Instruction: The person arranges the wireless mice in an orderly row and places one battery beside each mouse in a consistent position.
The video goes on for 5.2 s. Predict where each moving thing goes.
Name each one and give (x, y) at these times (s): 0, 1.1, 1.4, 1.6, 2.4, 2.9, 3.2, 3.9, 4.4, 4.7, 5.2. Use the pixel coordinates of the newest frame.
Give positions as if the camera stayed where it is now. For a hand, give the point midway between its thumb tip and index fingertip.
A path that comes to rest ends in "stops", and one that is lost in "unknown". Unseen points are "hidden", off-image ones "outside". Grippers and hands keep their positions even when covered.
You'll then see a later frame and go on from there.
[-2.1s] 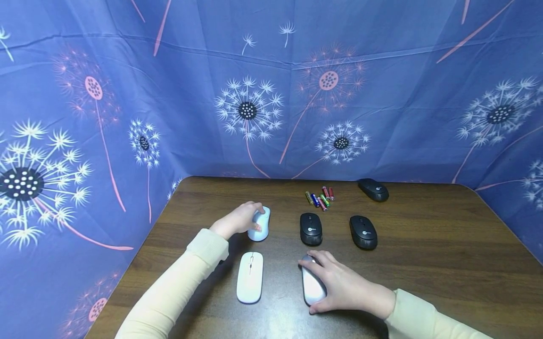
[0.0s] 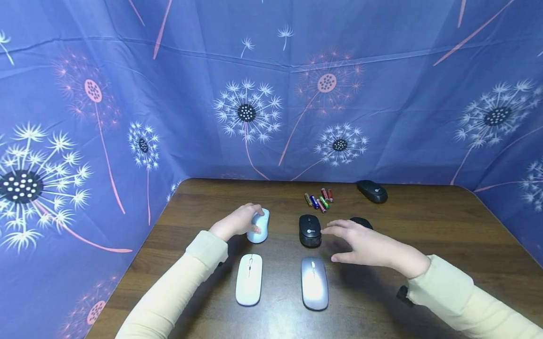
right hand: (333, 248) (359, 195) (365, 188) (368, 184) (379, 183) (379, 188) stops

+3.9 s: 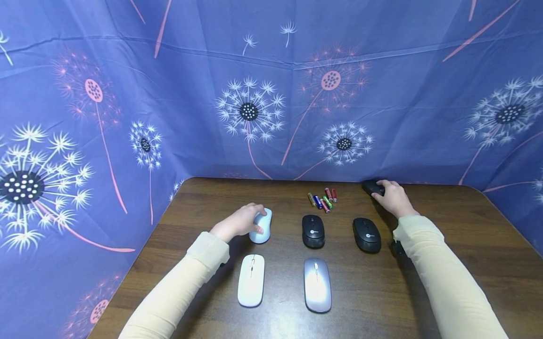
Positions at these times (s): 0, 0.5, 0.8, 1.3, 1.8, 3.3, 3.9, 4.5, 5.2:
black wireless mouse: (375, 189) (375, 189) (375, 189) (377, 188) (382, 188) (395, 185) (396, 199) (400, 217) (396, 241)
right hand: (383, 189) (383, 189) (384, 189) (386, 188) (391, 186) (404, 186) (406, 198) (407, 215) (402, 243)

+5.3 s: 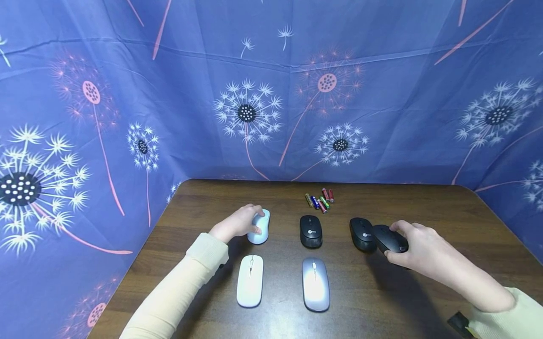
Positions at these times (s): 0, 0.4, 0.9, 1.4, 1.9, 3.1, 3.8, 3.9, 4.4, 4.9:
black wireless mouse: (391, 242) (387, 254) (382, 264) (373, 274) (374, 277) (377, 280) stops
right hand: (397, 245) (392, 257) (388, 267) (380, 277) (379, 279) (376, 278) (374, 290) stops

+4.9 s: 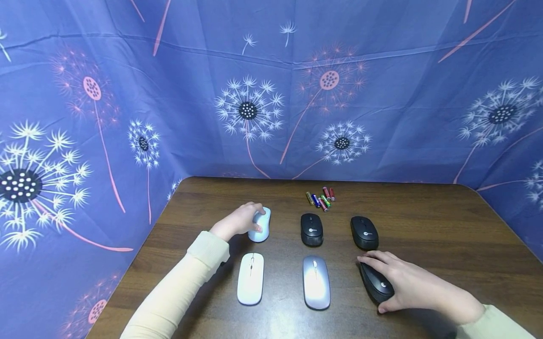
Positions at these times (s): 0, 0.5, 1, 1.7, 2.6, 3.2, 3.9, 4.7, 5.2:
right hand: (373, 288) (374, 286) (372, 288) (373, 288) (367, 248) (350, 212) (329, 198) (320, 194) (315, 196)

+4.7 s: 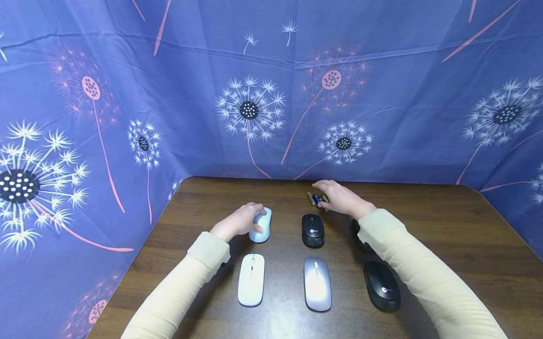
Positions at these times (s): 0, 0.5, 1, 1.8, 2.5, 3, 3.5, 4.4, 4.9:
gold battery: (311, 199) (311, 199) (310, 198) (309, 197) (310, 193) (306, 195) (298, 203) (284, 220) (282, 225)
right hand: (322, 195) (316, 197) (315, 199) (314, 197) (314, 193) (309, 196) (300, 204) (287, 222) (284, 228)

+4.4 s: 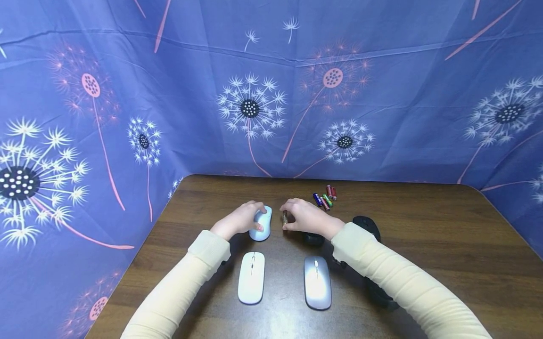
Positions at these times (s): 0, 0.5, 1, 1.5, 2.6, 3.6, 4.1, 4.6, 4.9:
right hand: (287, 221) (284, 227) (284, 228) (283, 229) (290, 220) (320, 201) stops

